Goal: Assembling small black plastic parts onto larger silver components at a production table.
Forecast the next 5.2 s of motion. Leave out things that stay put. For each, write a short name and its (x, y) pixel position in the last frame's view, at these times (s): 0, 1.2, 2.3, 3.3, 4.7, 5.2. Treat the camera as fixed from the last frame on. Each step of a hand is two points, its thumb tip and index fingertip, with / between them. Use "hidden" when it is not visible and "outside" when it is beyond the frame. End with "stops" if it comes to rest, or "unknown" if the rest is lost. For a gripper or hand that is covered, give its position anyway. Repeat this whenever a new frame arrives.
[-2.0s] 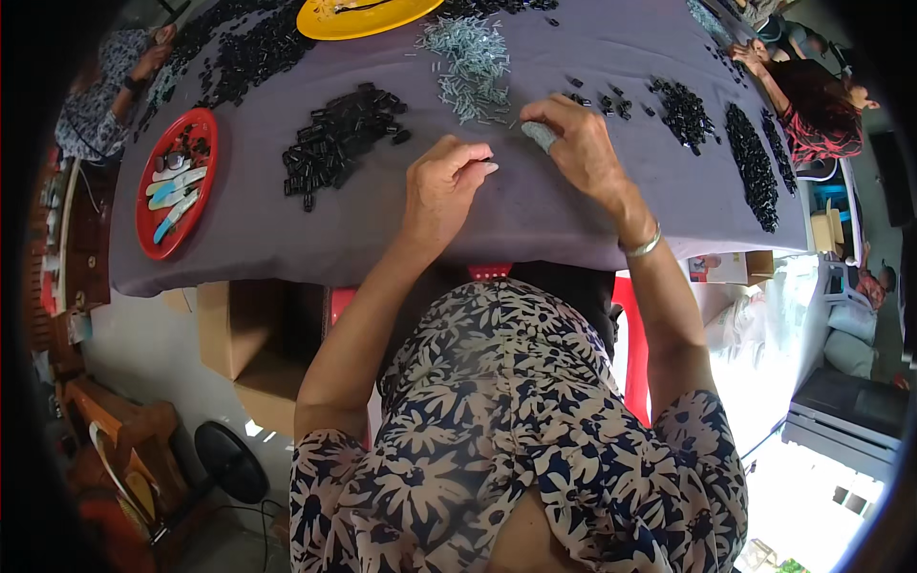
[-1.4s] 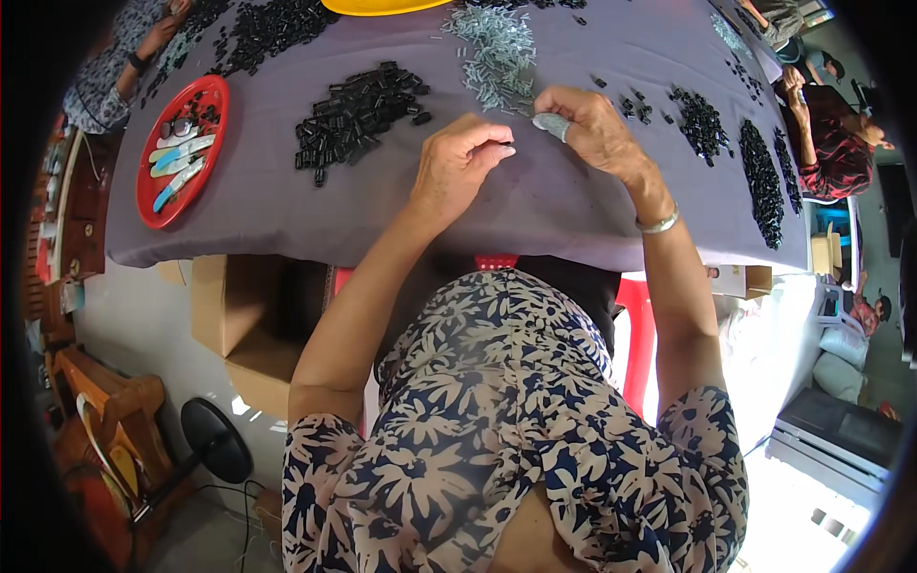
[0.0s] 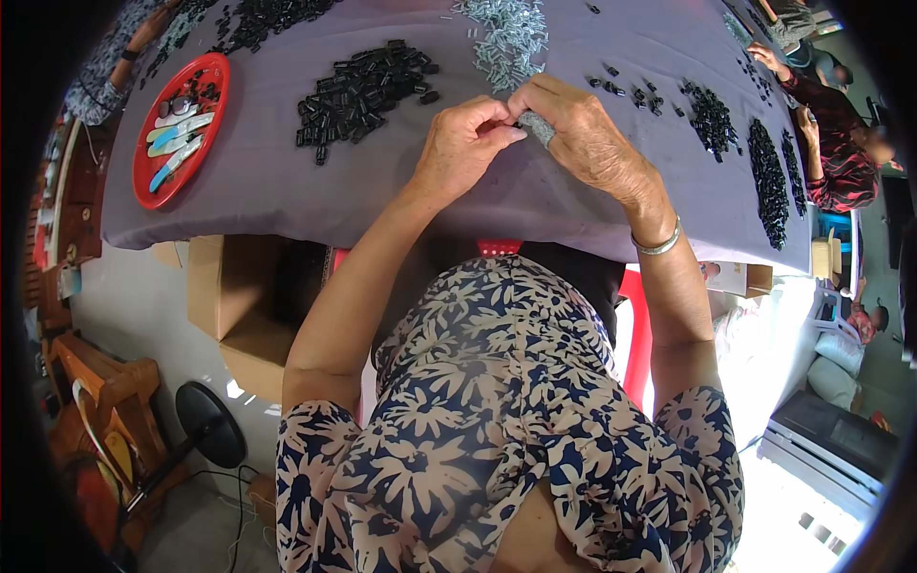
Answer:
small black plastic cap: hidden hidden (524, 118) (517, 136) hidden hidden
right hand: (562, 126)/(519, 108) (614, 115)/(607, 99) (536, 122)/(528, 110) (537, 142)/(525, 137) (508, 127)/(509, 124) (524, 115)/(532, 108)

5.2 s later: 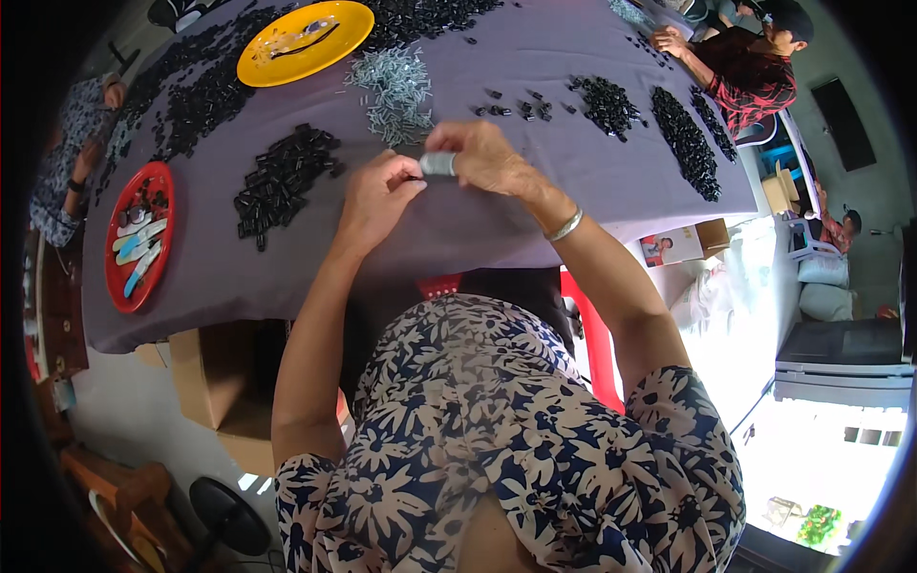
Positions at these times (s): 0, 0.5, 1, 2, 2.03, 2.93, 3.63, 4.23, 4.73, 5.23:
handful of black plastic parts: hidden hidden hidden (525, 8) (521, 9) (490, 82) (541, 124) stops
small black plastic housing: hidden hidden hidden hidden hidden hidden hidden (540, 172) (540, 172) (501, 184)
left hand: (420, 184)/(418, 170) (361, 174)/(361, 165) (339, 182)/(338, 172) (327, 237)/(327, 213) (328, 233)/(329, 209) (350, 172)/(347, 164) (360, 173)/(356, 167) (373, 176)/(365, 175) (374, 174)/(365, 172) (407, 184)/(400, 178)
right hand: (425, 161)/(433, 152) (532, 98)/(534, 89) (549, 84)/(563, 72) outside outside (492, 92)/(492, 70) (608, 139)/(605, 137) (595, 163)/(592, 156) (561, 136)/(551, 120) (559, 175)/(544, 166)

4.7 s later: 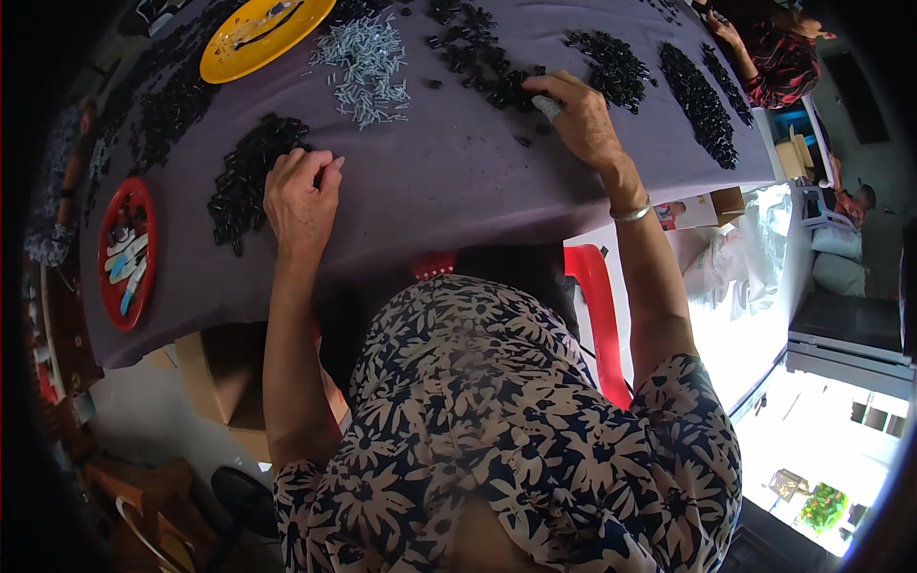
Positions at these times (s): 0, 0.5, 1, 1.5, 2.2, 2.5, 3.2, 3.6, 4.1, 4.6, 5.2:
small black plastic housing: (523, 140) (479, 157) (431, 179) (396, 170) (382, 151) (396, 152) (397, 151) (394, 154) (376, 149) (386, 158) (387, 147)
small silver spring: hidden hidden hidden hidden (410, 121) (419, 129) (387, 151) (382, 158) (370, 149) (374, 149) (379, 149)
left hand: (337, 161)/(327, 161) (371, 170)/(362, 164) (434, 198)/(428, 171) (387, 181)/(385, 167) (374, 161)/(376, 151) (388, 164)/(384, 152) (389, 166)/(384, 153) (388, 167)/(383, 155) (375, 164)/(374, 151) (380, 167)/(375, 157) (378, 161)/(371, 147)
right hand: (544, 100)/(530, 83) (542, 143)/(525, 134) (435, 183)/(427, 173) (434, 116)/(422, 106) (425, 124)/(429, 112) (428, 118)/(423, 106) (400, 148)/(386, 141) (393, 154)/(376, 147) (448, 93)/(434, 85) (455, 78)/(439, 71) (395, 138)/(392, 130)

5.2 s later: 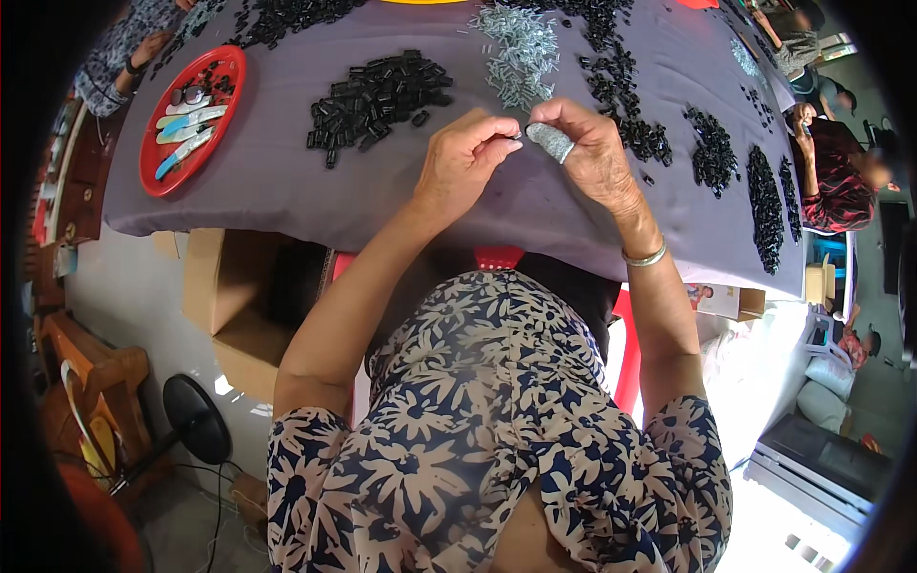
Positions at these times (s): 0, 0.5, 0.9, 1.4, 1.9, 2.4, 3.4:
small black plastic housing: (514, 138) (513, 137) (513, 137) (513, 138) (514, 169) (493, 147) (446, 101)
left hand: (512, 146)/(513, 131) (515, 147)/(515, 132) (516, 148)/(513, 128) (517, 152)/(510, 99) (515, 177)/(524, 127) (519, 171)/(524, 120) (445, 114)/(443, 89)
right hand: (534, 134)/(534, 125) (556, 137)/(531, 118) (553, 134)/(526, 119) (558, 133)/(520, 123) (521, 168)/(520, 162) (518, 169)/(522, 163) (682, 150)/(675, 142)

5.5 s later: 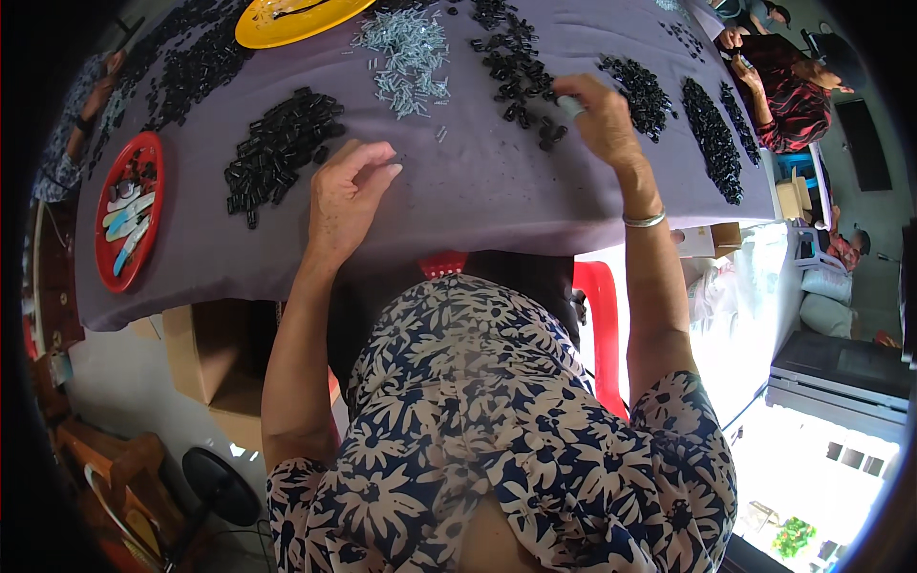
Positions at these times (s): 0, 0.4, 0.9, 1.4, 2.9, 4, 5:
small black plastic housing: hidden hidden hidden (435, 176) (409, 165) (395, 162) (407, 162)
small silver spring: hidden hidden hidden hidden (435, 136) (395, 159) (412, 160)
right hand: (560, 103)/(551, 87) (556, 109)/(546, 97) (521, 107)/(518, 100) (453, 175)/(434, 161) (457, 134)/(447, 123) (412, 152)/(396, 145) (543, 155)/(514, 139)

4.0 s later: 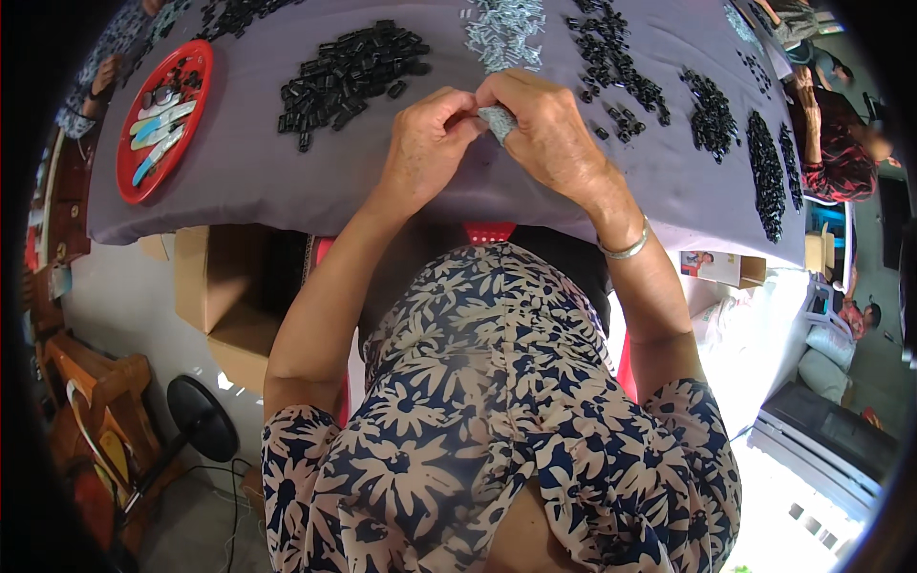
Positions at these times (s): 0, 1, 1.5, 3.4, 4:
small black plastic housing: (474, 115) (488, 118) (495, 116) (480, 135) (475, 128)
small silver spring: (477, 112) (494, 117) (500, 111) hidden hidden
small black plastic cap: hidden hidden (511, 98) (484, 131) hidden
left hand: (482, 126)/(475, 114) (487, 128)/(485, 116) (493, 127)/(487, 114) (492, 146)/(487, 91) (472, 133)/(470, 105)
right hand: (498, 109)/(485, 98) (618, 147)/(595, 123) (520, 103)/(509, 87) (493, 132)/(497, 133) (502, 115)/(501, 120)

